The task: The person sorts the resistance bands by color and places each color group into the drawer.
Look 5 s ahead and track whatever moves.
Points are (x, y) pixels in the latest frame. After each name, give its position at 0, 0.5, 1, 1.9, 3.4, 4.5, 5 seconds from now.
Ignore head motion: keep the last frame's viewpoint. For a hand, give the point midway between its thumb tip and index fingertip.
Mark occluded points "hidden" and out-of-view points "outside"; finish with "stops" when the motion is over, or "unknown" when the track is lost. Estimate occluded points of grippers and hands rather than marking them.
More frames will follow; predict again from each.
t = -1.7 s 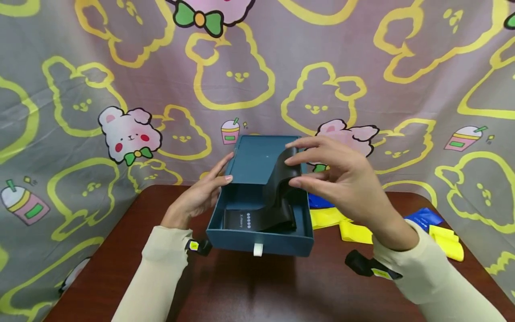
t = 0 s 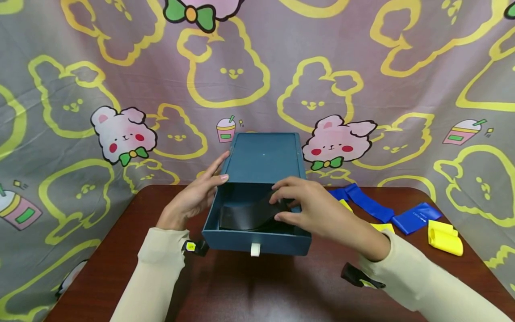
teal drawer with white pull tab: (257, 224) (257, 224) (257, 224) (258, 224) (261, 198) (262, 191) (263, 193)
right hand: (272, 213) (284, 217) (280, 239) (256, 263) (257, 212) (260, 203) (266, 217)

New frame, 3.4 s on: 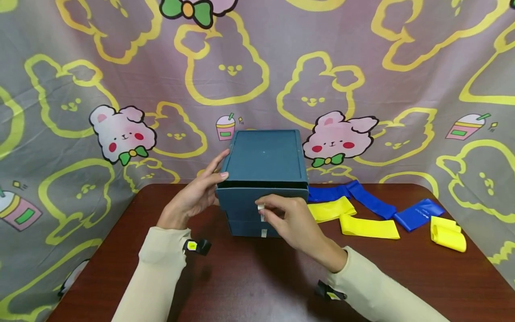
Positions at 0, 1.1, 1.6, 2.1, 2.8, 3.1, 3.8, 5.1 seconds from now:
teal drawer with white pull tab: (251, 217) (251, 217) (251, 217) (262, 213) (261, 216) (263, 222) (261, 234) (261, 237)
right hand: (257, 211) (260, 201) (267, 215) (260, 221) (258, 225) (257, 237) (253, 266) (294, 249)

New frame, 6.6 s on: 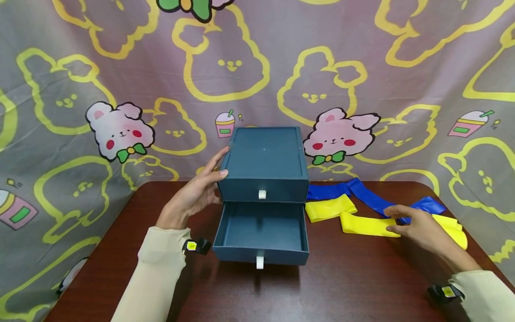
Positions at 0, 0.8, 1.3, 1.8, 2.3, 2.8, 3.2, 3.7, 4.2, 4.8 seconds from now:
yellow resistance band: (369, 225) (369, 227) (369, 228) (367, 227) (361, 223) (359, 215) (350, 205) (316, 206) (266, 215) (245, 223)
right hand: (385, 222) (388, 232) (388, 232) (386, 231) (377, 221) (367, 212) (361, 203) (329, 206) (275, 215) (247, 219)

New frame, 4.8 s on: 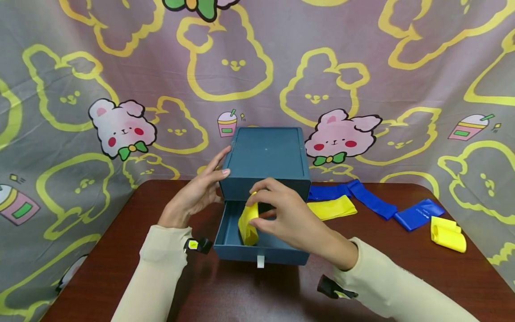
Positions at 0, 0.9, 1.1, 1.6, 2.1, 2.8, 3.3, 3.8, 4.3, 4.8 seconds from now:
yellow resistance band: (248, 222) (243, 232) (249, 233) (258, 233) (265, 234) stops
right hand: (249, 218) (253, 229) (263, 231) (275, 233) (290, 225) (322, 204) (335, 201) (340, 200) (343, 202) (343, 205)

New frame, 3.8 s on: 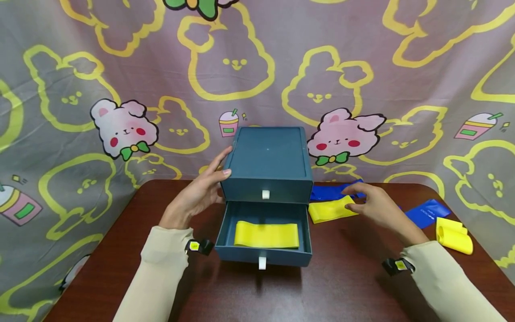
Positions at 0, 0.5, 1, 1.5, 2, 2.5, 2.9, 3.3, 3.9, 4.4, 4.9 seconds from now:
yellow resistance band: (332, 210) (332, 210) (333, 210) (335, 211) (333, 211) (333, 211) (331, 211) (331, 206) (334, 194) (326, 195) (294, 201)
right hand: (343, 201) (346, 202) (346, 206) (350, 210) (350, 212) (349, 210) (344, 205) (342, 200) (344, 190) (337, 191) (302, 200)

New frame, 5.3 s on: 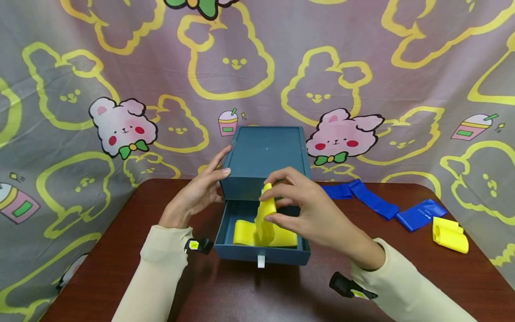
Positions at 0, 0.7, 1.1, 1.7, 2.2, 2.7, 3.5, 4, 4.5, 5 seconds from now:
yellow resistance band: (266, 213) (235, 213) (238, 225) (260, 232) (265, 234) (269, 234) stops
right hand: (264, 212) (231, 211) (242, 215) (272, 231) (283, 236) (293, 233) (328, 222) (376, 219) (422, 217) (438, 225)

